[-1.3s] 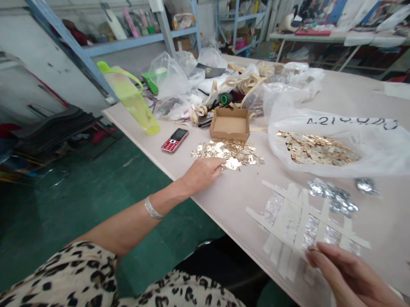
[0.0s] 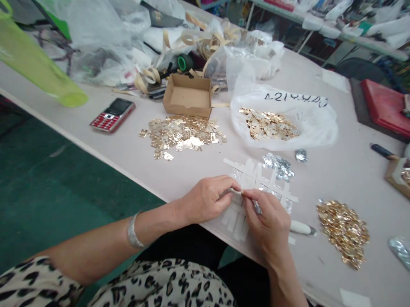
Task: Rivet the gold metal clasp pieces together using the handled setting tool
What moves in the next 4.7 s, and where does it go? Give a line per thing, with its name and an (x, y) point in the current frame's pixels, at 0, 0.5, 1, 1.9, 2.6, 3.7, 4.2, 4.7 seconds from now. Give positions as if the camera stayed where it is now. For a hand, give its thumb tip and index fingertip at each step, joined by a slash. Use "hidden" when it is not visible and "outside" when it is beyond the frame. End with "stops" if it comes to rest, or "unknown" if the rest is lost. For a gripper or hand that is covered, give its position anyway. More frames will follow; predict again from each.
white-handled setting tool: (296, 227) (296, 227) (296, 227) (296, 227) hidden (272, 202) (265, 198) (250, 192)
gold clasp plate: (238, 192) (246, 193) (244, 192) stops
left hand: (229, 194)/(241, 193) (236, 206)/(246, 200) (236, 204)/(245, 199) (238, 204)/(241, 202) (238, 205)/(241, 202) (237, 204)/(244, 200) (238, 203)/(242, 199) (238, 204)/(241, 203)
right hand: (247, 198)/(244, 194) (258, 199)/(255, 194) (268, 166)/(267, 158) (250, 188)/(255, 181) (247, 193)/(248, 186) (322, 193)/(314, 216) (303, 190)/(304, 209) (293, 188)/(296, 208)

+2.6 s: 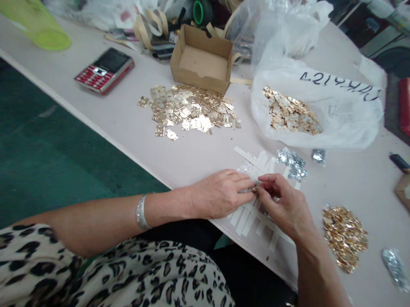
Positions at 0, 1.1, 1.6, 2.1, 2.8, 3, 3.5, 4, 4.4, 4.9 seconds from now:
white-handled setting tool: hidden (288, 205) (278, 198) (268, 192) (280, 198) (279, 196) (318, 221) (309, 227) (281, 207) (273, 201)
gold clasp plate: (254, 188) (256, 189) (255, 188) (252, 188) (252, 188) (252, 189) (269, 195) (253, 194) stops
left hand: (247, 201)/(249, 197) (246, 199)/(254, 197) (248, 199)/(251, 195) (247, 199)/(248, 198) (246, 200)/(245, 198) (245, 199)/(242, 199) (257, 193)/(262, 196) (255, 216)/(244, 206) (240, 213)/(249, 204) (241, 210)/(247, 204)
right hand: (258, 189)/(259, 182) (350, 204)/(332, 225) (324, 196)/(319, 215) (324, 196)/(318, 216) (281, 186)/(288, 213) (309, 194)/(314, 223) (344, 212)/(341, 244) (340, 227)/(339, 253) (327, 206)/(321, 225) (324, 199)/(319, 218)

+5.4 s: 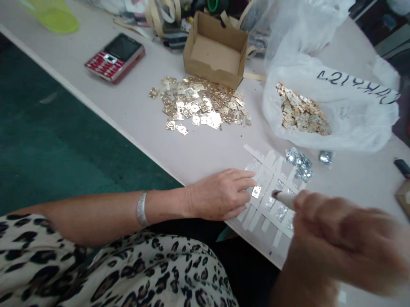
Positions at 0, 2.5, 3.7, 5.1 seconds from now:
white-handled setting tool: (291, 201) (306, 221) stops
gold clasp plate: hidden (215, 117) (262, 184) (259, 187)
left hand: (246, 203)/(244, 199) (205, 116)/(209, 119) (255, 182)/(268, 186) (249, 194)/(258, 193)
right hand: (349, 212)/(334, 243) (274, 215)/(271, 206) (266, 188)/(270, 181) (334, 206)/(329, 199)

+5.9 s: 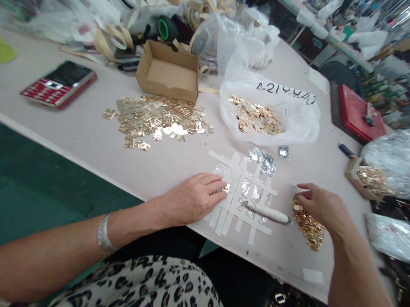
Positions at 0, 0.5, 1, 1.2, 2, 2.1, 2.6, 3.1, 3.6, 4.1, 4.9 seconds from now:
white-handled setting tool: (268, 212) (268, 212) (268, 212) (268, 212) (268, 212) (268, 212) (268, 212) (268, 212) (268, 212) (292, 205) (250, 195)
right hand: (298, 195)/(296, 188) (300, 196)/(295, 188) (299, 196)/(295, 188) (301, 198)/(298, 188) (303, 195)/(302, 188) (304, 194)/(304, 187) (260, 189)/(268, 181) (231, 196)/(226, 195) (253, 206)/(254, 196) (286, 213)/(292, 198) (293, 185)/(285, 202)

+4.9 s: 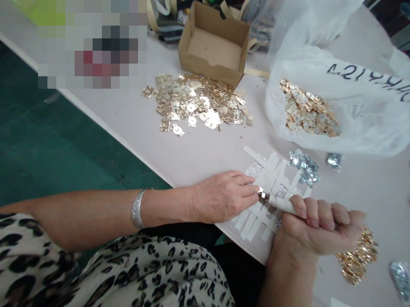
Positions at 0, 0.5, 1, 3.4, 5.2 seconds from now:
white-handled setting tool: (290, 207) (289, 205) (286, 205) (341, 260) (298, 220)
right hand: (364, 213)/(340, 229) (351, 209)/(334, 222) (363, 211)/(338, 230) (409, 266)/(385, 297) (338, 216)/(334, 249)

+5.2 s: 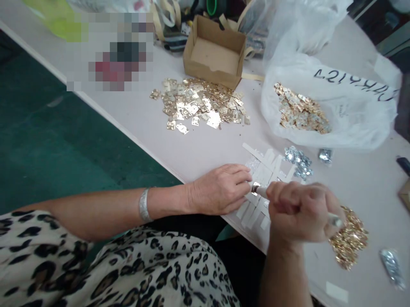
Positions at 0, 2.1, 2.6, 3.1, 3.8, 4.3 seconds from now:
white-handled setting tool: (288, 200) (314, 242) stops
gold clasp plate: hidden (219, 125) (246, 159) (260, 187) (264, 187) (260, 187)
small gold clasp piece: hidden hidden (275, 189) (263, 188) (268, 186) (262, 187)
left hand: (245, 198)/(243, 194) (212, 124)/(213, 126) (242, 157)/(248, 153) (252, 184)/(268, 186) (255, 184)/(268, 184) (253, 186)/(264, 189)

